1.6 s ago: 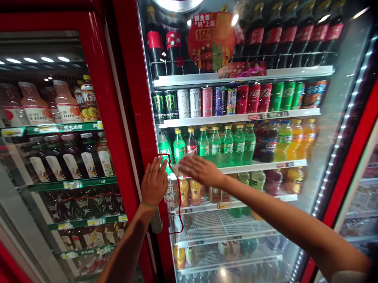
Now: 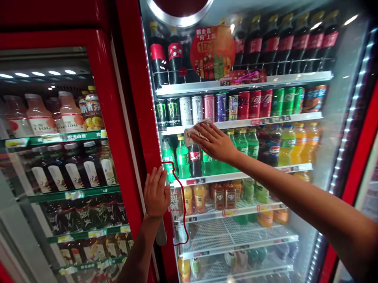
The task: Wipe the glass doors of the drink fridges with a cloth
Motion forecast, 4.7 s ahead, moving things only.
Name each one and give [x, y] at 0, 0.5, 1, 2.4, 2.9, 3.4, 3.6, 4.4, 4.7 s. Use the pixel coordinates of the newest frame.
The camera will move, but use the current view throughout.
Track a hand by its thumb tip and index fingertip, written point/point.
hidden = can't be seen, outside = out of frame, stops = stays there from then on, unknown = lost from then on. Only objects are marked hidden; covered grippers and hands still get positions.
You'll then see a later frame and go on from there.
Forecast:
small white cloth: [193, 134] [213, 131] [231, 128] [264, 127] [269, 125] [276, 124] [270, 161] [294, 122] [287, 155]
left hand: [166, 184]/[165, 171] [189, 170]/[191, 155] [206, 167]/[209, 153] [225, 160]/[231, 146] [224, 160]/[232, 147] [223, 160]/[231, 147] [224, 160]/[231, 146] [274, 154]/[280, 139] [270, 157]/[283, 142]
right hand: [198, 154]/[189, 142] [216, 151]/[210, 139] [234, 148]/[232, 136] [263, 138]/[259, 129] [269, 137]/[265, 130] [275, 136]/[270, 130] [271, 168]/[267, 161] [293, 134]/[291, 126] [287, 167]/[280, 163]

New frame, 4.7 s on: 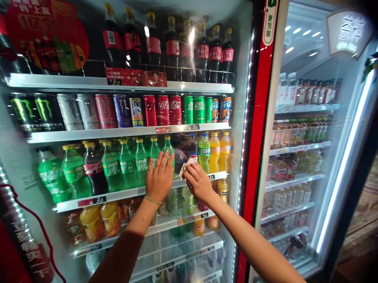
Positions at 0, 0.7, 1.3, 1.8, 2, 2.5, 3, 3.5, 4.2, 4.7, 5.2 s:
small white cloth: [187, 167] [193, 138] [194, 161] [193, 166] [238, 148] [213, 138] [202, 147] [203, 167] [233, 141] [236, 157] [242, 171]
left hand: [171, 169]/[173, 155] [169, 169]/[173, 156] [168, 169]/[173, 156] [169, 169]/[173, 155] [169, 169]/[173, 155] [169, 169]/[173, 155] [169, 169]/[172, 155] [169, 169]/[172, 154] [170, 169]/[172, 155] [199, 169]/[205, 154] [213, 168]/[218, 155]
right hand: [187, 180]/[178, 175] [195, 150]/[189, 140] [201, 172]/[191, 166] [198, 170]/[194, 168] [232, 150]/[229, 147] [212, 142]/[208, 137] [202, 153]/[197, 149] [207, 170]/[202, 168] [233, 146]/[229, 142] [238, 165]/[233, 160] [242, 177]/[235, 169]

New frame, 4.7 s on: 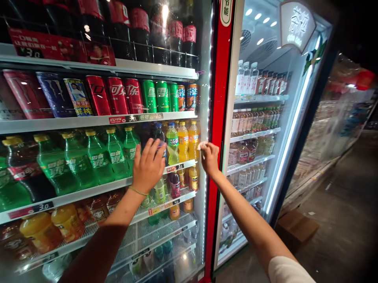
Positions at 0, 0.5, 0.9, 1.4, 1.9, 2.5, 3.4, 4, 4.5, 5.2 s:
small white cloth: [202, 146] [207, 159] [190, 123] [189, 124] [48, 133] outside [153, 130] [201, 137] [72, 156] outside
left hand: [162, 160]/[166, 144] [177, 158]/[182, 145] [171, 158]/[173, 144] [134, 159]/[132, 144] [7, 178]/outside outside [111, 159]/[109, 142] [136, 160]/[137, 144] [17, 190]/[9, 170] outside
right hand: [204, 153]/[200, 149] [207, 164]/[201, 158] [192, 133]/[186, 126] [185, 137]/[181, 126] [49, 149]/[32, 142] outside [152, 146]/[144, 142] [197, 147]/[195, 140] [69, 177]/[51, 172] outside

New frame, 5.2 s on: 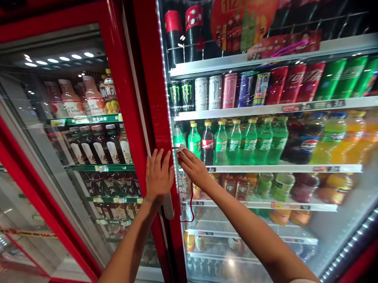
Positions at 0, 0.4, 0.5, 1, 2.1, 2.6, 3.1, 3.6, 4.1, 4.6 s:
small white cloth: [181, 150] [234, 152] [257, 152] outside [239, 167] [188, 172] [186, 174] [200, 177] [216, 175] [226, 173]
left hand: [171, 166]/[170, 152] [214, 164]/[217, 150] [232, 164]/[236, 150] [328, 168]/[342, 153] [207, 173]/[208, 160] [172, 191]/[172, 178] [174, 199]/[176, 190] [182, 195]/[187, 184] [193, 196]/[197, 185] [208, 199]/[210, 187]
right hand: [181, 164]/[177, 161] [232, 166]/[227, 163] [254, 166]/[249, 162] [377, 172]/[365, 165] [234, 173]/[231, 168] [185, 185]/[180, 181] [184, 192]/[179, 187] [199, 190]/[193, 186] [212, 189]/[207, 185] [225, 185]/[219, 178]

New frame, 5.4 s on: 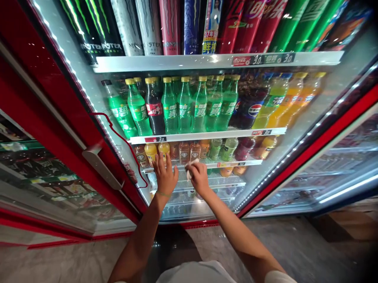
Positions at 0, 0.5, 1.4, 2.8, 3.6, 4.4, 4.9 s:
small white cloth: [191, 167] [203, 163] [227, 169] [270, 153] [296, 142] [280, 144] [282, 142]
left hand: [175, 166]/[169, 154] [188, 166]/[187, 153] [211, 164]/[211, 153] [239, 167]/[243, 155] [228, 162]/[235, 153] [223, 161]/[221, 155] [220, 162]/[215, 156]
right hand: [192, 169]/[186, 164] [205, 167]/[199, 160] [228, 168]/[223, 161] [266, 160]/[265, 152] [287, 149]/[289, 144] [276, 145]/[274, 140] [277, 146]/[278, 139]

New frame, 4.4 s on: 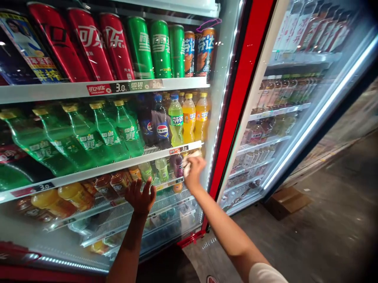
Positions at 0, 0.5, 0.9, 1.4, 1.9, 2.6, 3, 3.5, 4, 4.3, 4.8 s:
small white cloth: [191, 160] [192, 159] [212, 160] [194, 165] [143, 172] outside outside [78, 185] [164, 160] [202, 149] [210, 165]
left hand: [153, 186]/[150, 179] [150, 188]/[146, 181] [149, 188]/[144, 182] [150, 188]/[146, 181] [103, 202]/[100, 191] outside outside [20, 235]/[6, 223] [124, 194]/[120, 183] [153, 185]/[152, 175] [161, 188]/[162, 177]
right hand: [189, 162]/[186, 157] [190, 162]/[188, 157] [207, 167]/[205, 163] [193, 177]/[189, 170] [146, 188]/[133, 179] outside [9, 230]/outside [80, 200]/[64, 194] [163, 173]/[154, 165] [200, 162]/[196, 151] [208, 177]/[206, 165]

